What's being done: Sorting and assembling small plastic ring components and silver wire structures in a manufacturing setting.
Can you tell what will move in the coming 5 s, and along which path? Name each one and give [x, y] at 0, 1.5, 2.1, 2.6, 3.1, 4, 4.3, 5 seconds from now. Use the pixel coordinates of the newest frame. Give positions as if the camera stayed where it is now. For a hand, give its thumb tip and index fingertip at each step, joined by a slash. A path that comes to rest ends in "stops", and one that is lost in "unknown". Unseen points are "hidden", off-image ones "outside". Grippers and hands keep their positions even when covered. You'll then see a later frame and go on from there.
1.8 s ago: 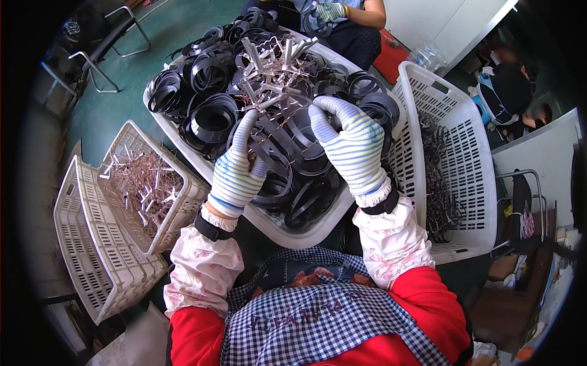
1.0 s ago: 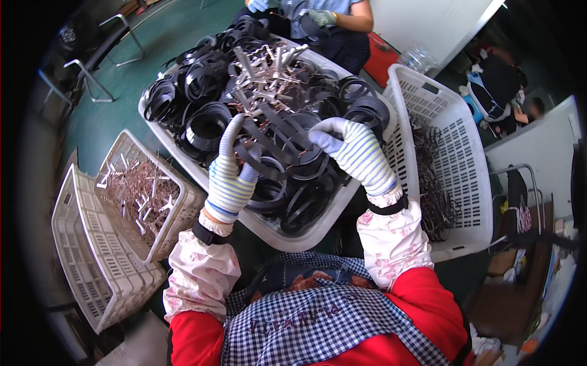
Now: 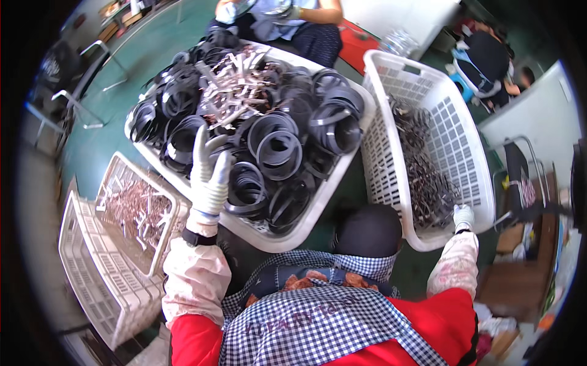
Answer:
silver three-pronged wire rack: hidden [222, 147] [210, 168] [244, 163] [233, 180] [237, 172] [234, 169] [219, 167]
black plastic ring: hidden hidden [272, 142] [239, 149] [230, 157] [235, 152] [236, 154] [219, 166]
left hand: [224, 154]/[203, 127] [170, 184]/[173, 122] [224, 184]/[186, 128] [250, 170]/[231, 128] [231, 162]/[224, 125] [214, 182]/[217, 132] [208, 152]/[224, 135] [205, 151]/[228, 145]
right hand: [455, 200]/[461, 201] [249, 141]/[242, 151] [290, 132]/[297, 125] [244, 153]/[249, 142] [250, 197]/[242, 127] [260, 184]/[256, 130] [245, 182]/[241, 143] [245, 170]/[245, 147]

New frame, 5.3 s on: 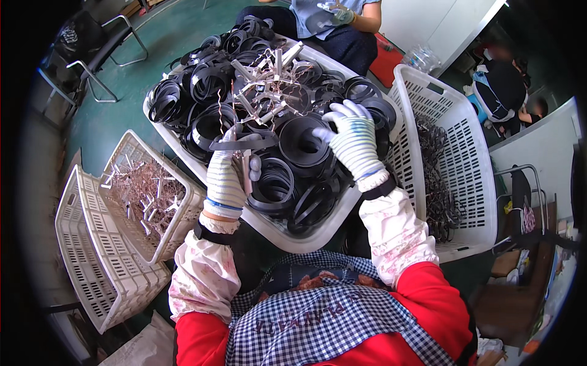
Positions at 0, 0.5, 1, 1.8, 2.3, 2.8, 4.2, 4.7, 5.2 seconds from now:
silver three-pronged wire rack: [246, 151] [244, 152] [249, 151] [285, 156] [289, 158] [293, 161] [252, 143] [277, 148] [276, 147]
black plastic ring: [244, 144] [243, 147] [248, 147] [276, 166] [284, 166] [290, 169] [242, 154] [263, 162] [263, 162]
black plastic ring: hidden hidden [306, 139] [319, 136] [317, 139] [301, 146] [258, 129] [279, 143] [280, 142]
black plastic ring: hidden hidden hidden hidden hidden hidden [302, 143] [313, 121] [314, 120]
left hand: [227, 135]/[244, 126] [224, 134]/[238, 127] [230, 135]/[253, 136] [267, 158]/[255, 127] [277, 157]/[261, 125] [286, 162]/[274, 126] [232, 136]/[222, 119] [258, 151]/[245, 123] [257, 148]/[245, 123]
right hand: [317, 133]/[327, 114] [330, 127]/[331, 120] [316, 199]/[314, 186] [341, 122]/[346, 118] [341, 128]/[346, 125] [305, 155]/[311, 146] [320, 127]/[325, 123] [341, 111]/[343, 106] [339, 103]/[342, 93]

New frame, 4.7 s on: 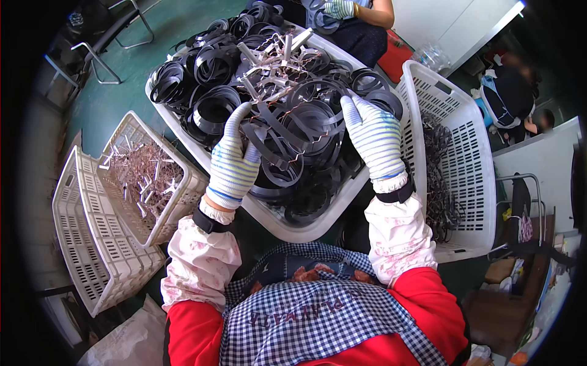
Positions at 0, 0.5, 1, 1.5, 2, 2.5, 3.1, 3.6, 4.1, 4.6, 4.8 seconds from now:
silver three-pronged wire rack: [280, 133] [278, 132] [284, 131] [266, 124] [270, 121] [269, 122] [276, 130] [287, 132] [457, 165] hidden hidden
black plastic ring: [264, 146] [265, 146] [275, 148] [258, 139] [260, 133] [261, 135] [278, 145] [288, 150] [450, 176] hidden hidden
black plastic ring: [283, 128] [283, 127] [291, 130] [271, 115] [272, 104] [269, 113] [280, 118] [296, 127] [458, 170] hidden hidden
black plastic ring: [319, 108] [320, 106] [308, 114] [285, 98] [279, 89] [279, 93] [286, 96] [304, 107] [466, 164] hidden hidden
left hand: [260, 134]/[248, 105] [259, 132]/[248, 105] [264, 139]/[257, 103] [252, 122]/[241, 103] [252, 118]/[248, 106] [248, 119]/[254, 114] [262, 124]/[285, 137] [272, 128]/[292, 130] [277, 130]/[284, 122] [238, 117]/[245, 107] [228, 117]/[231, 106]
right hand: [348, 99]/[351, 95] [347, 91]/[352, 81] [318, 114]/[325, 104] [319, 123]/[332, 108] [304, 119]/[314, 113] [322, 115]/[329, 108] [319, 125]/[329, 115] [345, 107]/[341, 106] [486, 174]/[485, 173] [444, 201]/[445, 205] [419, 144]/[420, 139]

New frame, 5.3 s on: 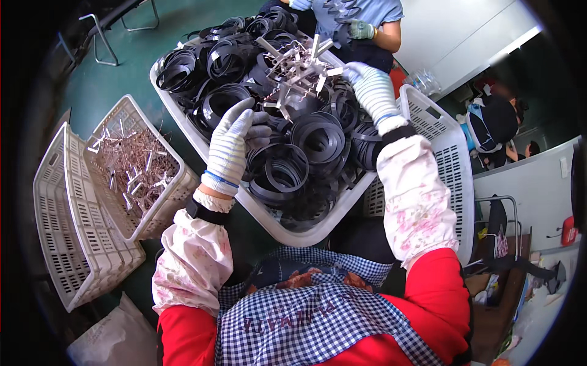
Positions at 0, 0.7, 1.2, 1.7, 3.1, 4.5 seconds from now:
silver three-pronged wire rack: [316, 75] [284, 151] [238, 150] [310, 180] [285, 145] [276, 141]
black plastic ring: hidden hidden [297, 155] [331, 147] [288, 138] [273, 148]
left hand: [244, 111]/[248, 101] [253, 121]/[288, 118] [214, 139]/[237, 110] [302, 203]/[306, 135] [261, 130]/[275, 120] [255, 146]/[259, 105]
right hand: [340, 71]/[343, 69] [321, 161]/[312, 153] [310, 163]/[304, 154] [341, 126]/[327, 114] [302, 164]/[310, 136] [347, 124]/[334, 119]

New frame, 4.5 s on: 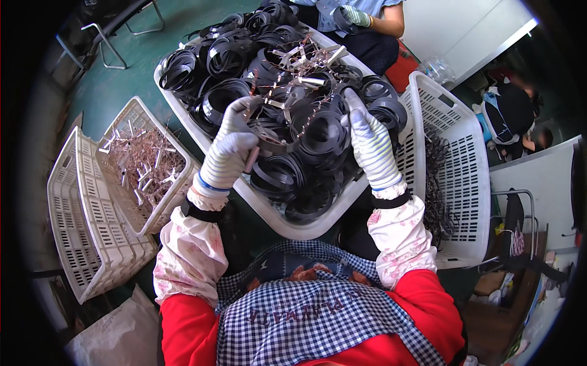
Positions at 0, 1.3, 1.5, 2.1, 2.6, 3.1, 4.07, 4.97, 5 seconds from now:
silver three-pronged wire rack: [273, 133] [298, 150] [300, 151] [292, 145] [291, 150] [294, 146] [300, 148] [251, 109] [251, 110]
black plastic ring: [271, 139] [290, 151] [297, 151] [290, 169] [286, 172] [290, 166] [295, 170] [252, 123] [252, 124]
black plastic ring: [326, 124] [326, 135] [312, 144] [297, 142] [290, 148] [292, 144] [303, 145] [251, 95] [251, 96]
left hand: [251, 138]/[256, 97] [300, 178]/[298, 110] [305, 182]/[301, 114] [257, 139]/[282, 108] [259, 144]/[281, 116] [268, 125]/[289, 105] [276, 126]/[294, 105] [202, 93]/[243, 84] [198, 93]/[238, 84]
right hand: [348, 113]/[337, 108] [324, 161]/[330, 158] [316, 175]/[317, 161] [331, 130]/[314, 119] [334, 138]/[304, 127] [334, 130]/[305, 126] [328, 142]/[307, 131] [323, 133]/[322, 129] [317, 141]/[318, 135]

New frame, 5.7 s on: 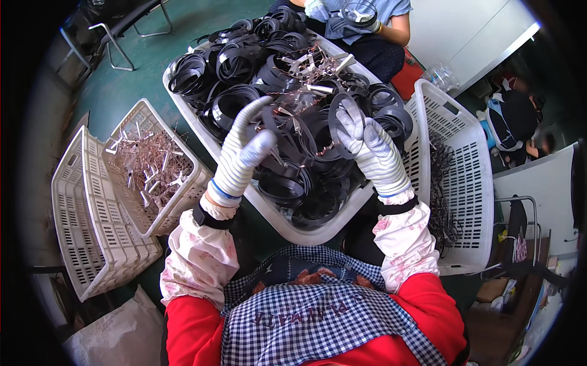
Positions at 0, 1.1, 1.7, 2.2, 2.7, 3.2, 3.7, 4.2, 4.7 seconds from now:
silver three-pronged wire rack: [289, 139] [317, 144] [311, 143] [305, 133] [309, 140] [308, 140] [334, 155] [452, 208] hidden
black plastic ring: [273, 156] [286, 147] [284, 146] [284, 144] [287, 149] [287, 149] hidden hidden hidden
black plastic ring: [286, 139] [307, 143] [305, 138] [303, 134] [307, 140] [307, 140] hidden hidden hidden
black plastic ring: [345, 125] [325, 136] [364, 120] [349, 121] [347, 137] [331, 134] hidden hidden hidden
left hand: [271, 137]/[268, 100] [311, 159]/[300, 114] [309, 155]/[299, 113] [310, 154]/[293, 108] [317, 169]/[298, 114] [315, 167]/[296, 114] [313, 181]/[305, 117] [310, 161]/[295, 107] [274, 124]/[266, 100]
right hand: [365, 127]/[355, 131] [348, 128]/[345, 120] [384, 136]/[353, 141] [364, 140]/[341, 115] [357, 157]/[333, 131] [342, 163]/[333, 169] [355, 129]/[357, 127] [476, 196]/[479, 199] [446, 184]/[449, 182]

